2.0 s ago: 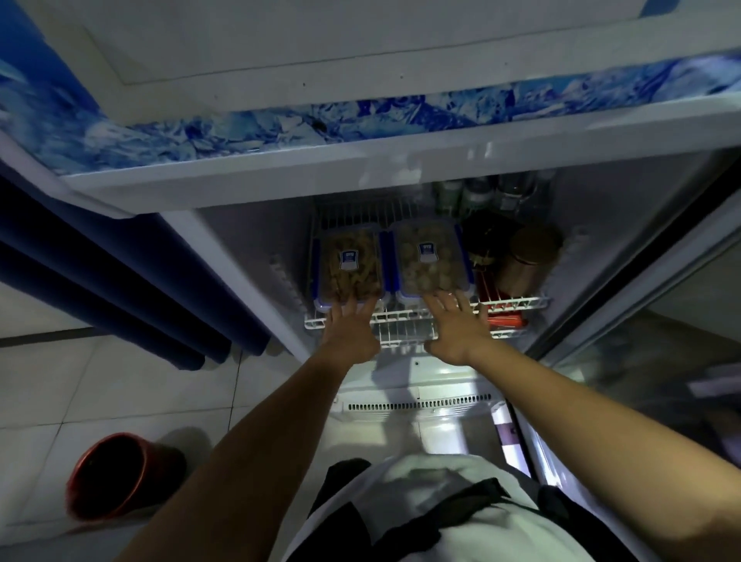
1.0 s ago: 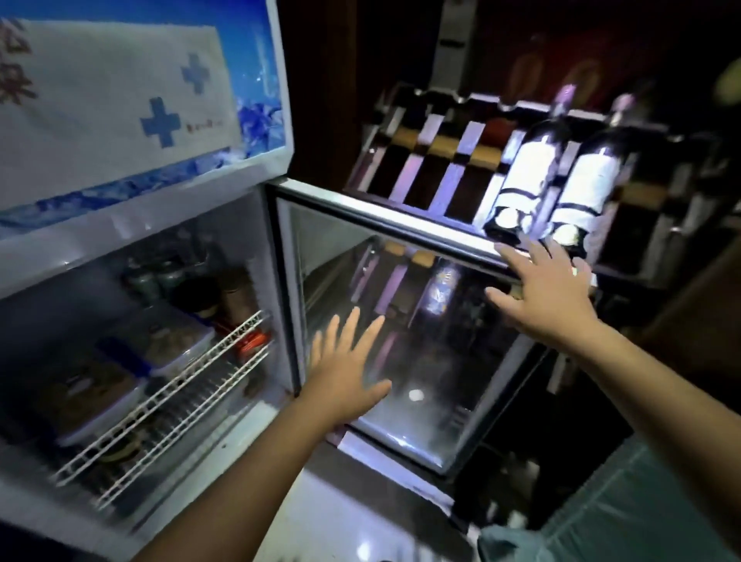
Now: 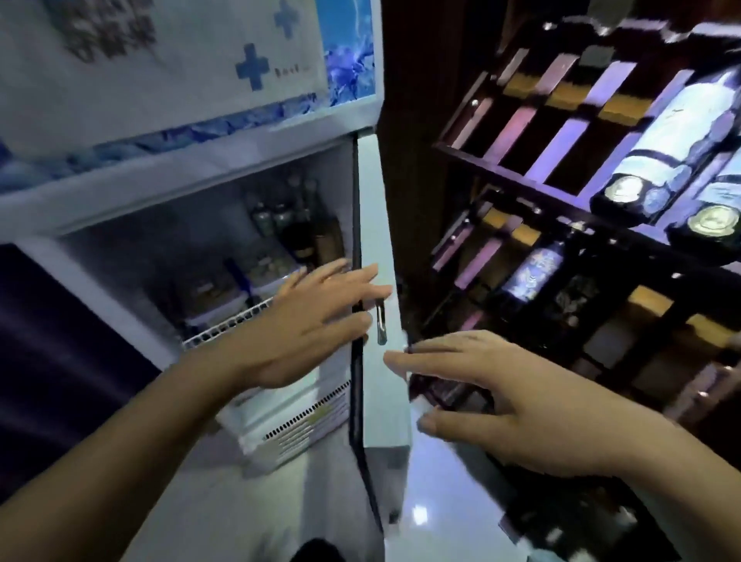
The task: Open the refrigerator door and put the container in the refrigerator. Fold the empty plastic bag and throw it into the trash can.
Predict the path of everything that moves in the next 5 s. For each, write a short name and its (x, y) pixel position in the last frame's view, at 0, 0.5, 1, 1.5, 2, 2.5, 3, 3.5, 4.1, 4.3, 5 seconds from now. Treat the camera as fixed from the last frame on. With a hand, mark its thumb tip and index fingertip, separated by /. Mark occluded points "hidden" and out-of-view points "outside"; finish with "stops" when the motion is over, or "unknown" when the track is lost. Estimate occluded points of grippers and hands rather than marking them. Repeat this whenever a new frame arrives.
glass refrigerator door: (380, 336) (249, 290) (237, 281) (236, 262) (236, 262) hidden hidden hidden hidden hidden hidden
left hand: (373, 309)/(400, 288) (176, 324)/(154, 254) (155, 321)/(136, 258) (138, 350)/(73, 312) outside outside unknown
right hand: (422, 423)/(385, 350) (228, 326)/(225, 262) (206, 285)/(202, 229) (186, 344)/(170, 308) (104, 522)/(68, 518) outside outside unknown

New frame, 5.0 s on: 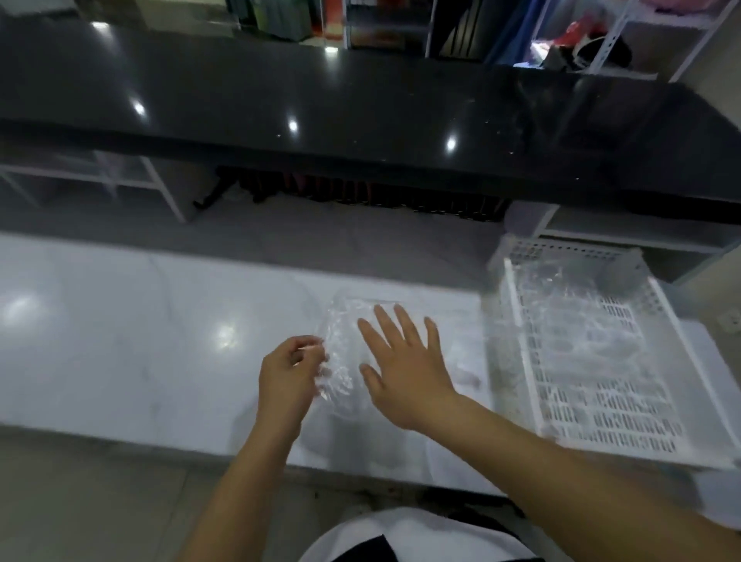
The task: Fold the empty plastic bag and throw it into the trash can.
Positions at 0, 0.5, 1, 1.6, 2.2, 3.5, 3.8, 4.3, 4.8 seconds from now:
clear plastic bag: (359, 359) (341, 393) (354, 390) (352, 390) (344, 395) (359, 385) (359, 385) (359, 385) hidden
clear plastic bag: (579, 324) (579, 324) (579, 324) (579, 324) (579, 324) (579, 324) (593, 321) (414, 350) (336, 391)
left hand: (319, 348)/(323, 341) (335, 371)/(329, 328) (323, 375)/(305, 340) (316, 372)/(304, 340) (319, 375)/(305, 341) (593, 329)/(571, 294) (596, 298)/(585, 278) (436, 381)/(401, 350) (317, 440)/(310, 416)
right hand: (360, 357)/(363, 312) (332, 400)/(341, 353) (385, 377)/(395, 340) (392, 365)/(403, 330) (362, 412)/(373, 365) (649, 393)/(659, 374) (658, 398)/(664, 369) (532, 378)/(514, 311) (373, 400)/(368, 361)

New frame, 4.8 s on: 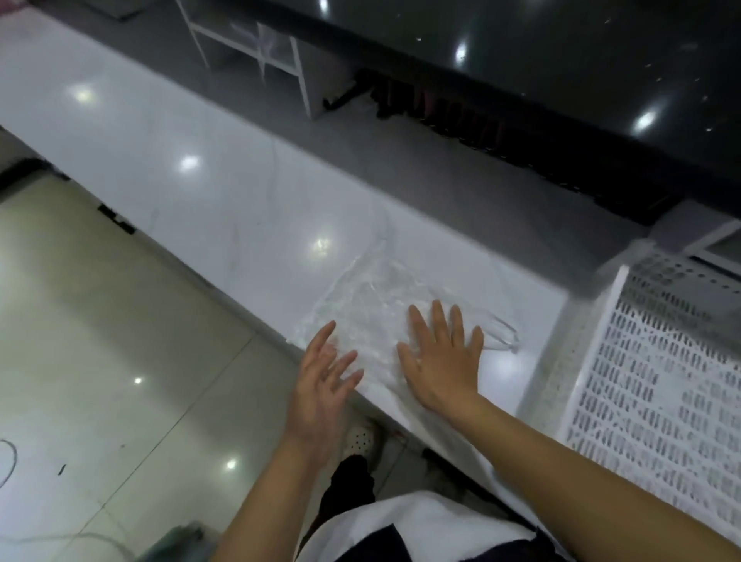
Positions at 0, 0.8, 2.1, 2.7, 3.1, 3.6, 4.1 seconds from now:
clear plastic bag: (376, 319) (383, 315) (395, 326) (386, 314) (377, 308) (379, 300) (394, 303)
left hand: (336, 345)/(340, 323) (378, 312)/(391, 283) (377, 288)/(369, 250) (383, 288)/(403, 254) (357, 288)/(356, 281) (351, 298)/(334, 314) (349, 279)/(354, 280)
right hand: (403, 340)/(416, 305) (390, 330)/(407, 298) (442, 321)/(477, 299) (355, 360)/(372, 320) (378, 363)/(373, 321) (392, 325)/(397, 292) (427, 328)/(438, 300)

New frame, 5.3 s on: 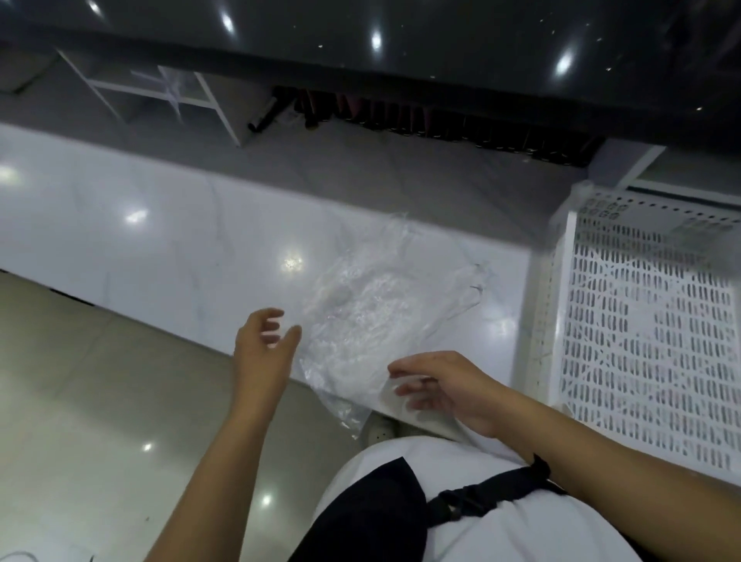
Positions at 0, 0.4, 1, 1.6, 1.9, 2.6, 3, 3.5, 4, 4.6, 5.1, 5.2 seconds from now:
clear plastic bag: (376, 319) (376, 319) (369, 313) (369, 324) (360, 328) (362, 323) (361, 320) (382, 310) (405, 316) (404, 330) stops
left hand: (297, 329)/(285, 315) (371, 375)/(366, 357) (360, 403)/(353, 364) (320, 398)/(330, 387) (310, 321)/(303, 303) (305, 317)/(303, 322) (332, 313)/(313, 294) (368, 335)/(367, 294) (413, 371)/(415, 324) (393, 359)/(397, 343) (414, 359)/(382, 323) (418, 373)/(385, 334)
right hand: (398, 362)/(391, 370) (411, 350)/(409, 336) (417, 367)/(416, 366) (390, 411)/(394, 407) (375, 365)/(384, 324) (371, 361)/(376, 314) (378, 374)/(366, 331) (380, 372)/(367, 329) (433, 295)/(448, 262) (395, 321)/(388, 287) (401, 305)/(399, 272) (408, 291)/(407, 261)

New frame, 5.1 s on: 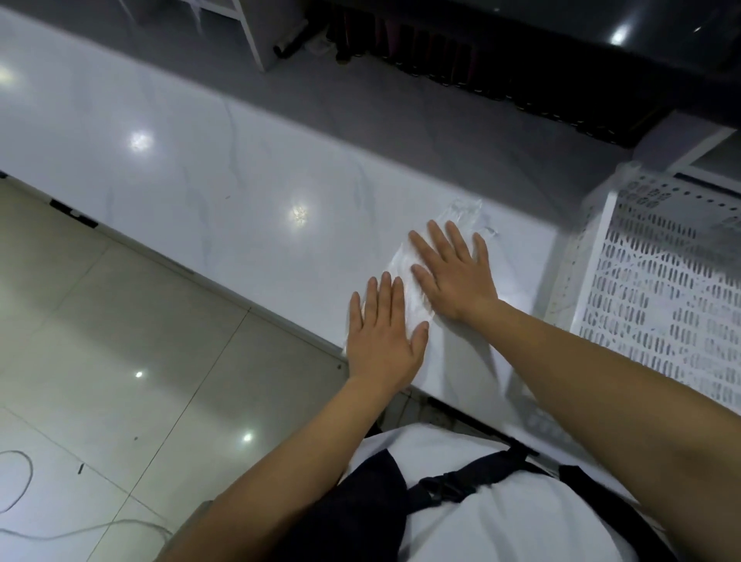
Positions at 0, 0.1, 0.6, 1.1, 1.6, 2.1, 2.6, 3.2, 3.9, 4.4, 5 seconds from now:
clear plastic bag: (415, 290) (416, 286) (404, 296) (394, 303) (369, 318) (349, 303) (373, 295) (406, 296) (407, 290) (397, 291) (428, 297)
left hand: (421, 320)/(393, 280) (422, 334)/(395, 292) (420, 347)/(394, 303) (351, 354)/(316, 346) (319, 342)/(306, 326) (292, 314)/(279, 284) (359, 283)/(352, 241) (374, 275)/(387, 259) (390, 292)/(388, 250) (371, 296)/(357, 284) (401, 332)/(417, 288)
right hand: (416, 264)/(418, 230) (424, 251)/(427, 220) (393, 257)/(397, 223) (410, 231)/(422, 200) (396, 273)/(394, 245) (347, 291)/(349, 256) (384, 253)/(390, 219) (417, 297)/(415, 264) (411, 327)/(406, 301) (379, 350)/(384, 313) (423, 326)/(434, 295)

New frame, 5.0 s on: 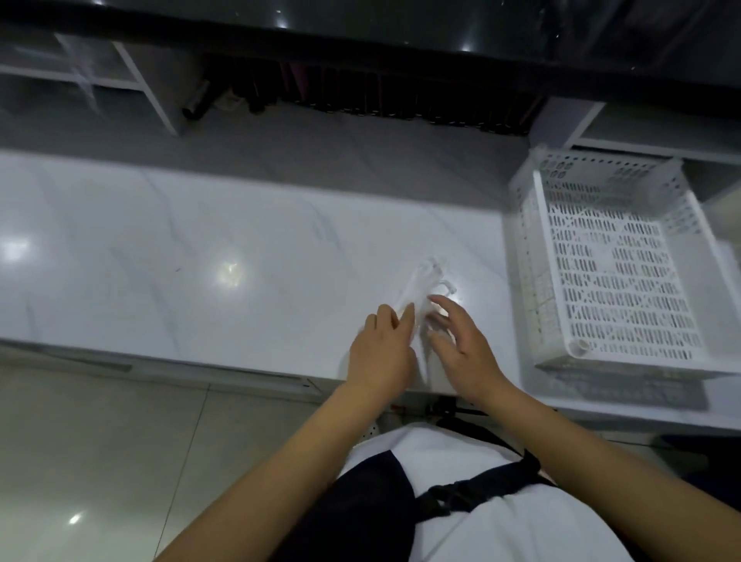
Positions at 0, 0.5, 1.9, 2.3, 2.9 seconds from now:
clear plastic bag: (421, 304) (414, 313) outside outside (682, 381)
left hand: (407, 345)/(407, 299) (393, 350)/(378, 311) outside outside (723, 431)/(691, 415)
right hand: (428, 332)/(427, 300) (427, 330)/(418, 303) outside outside outside

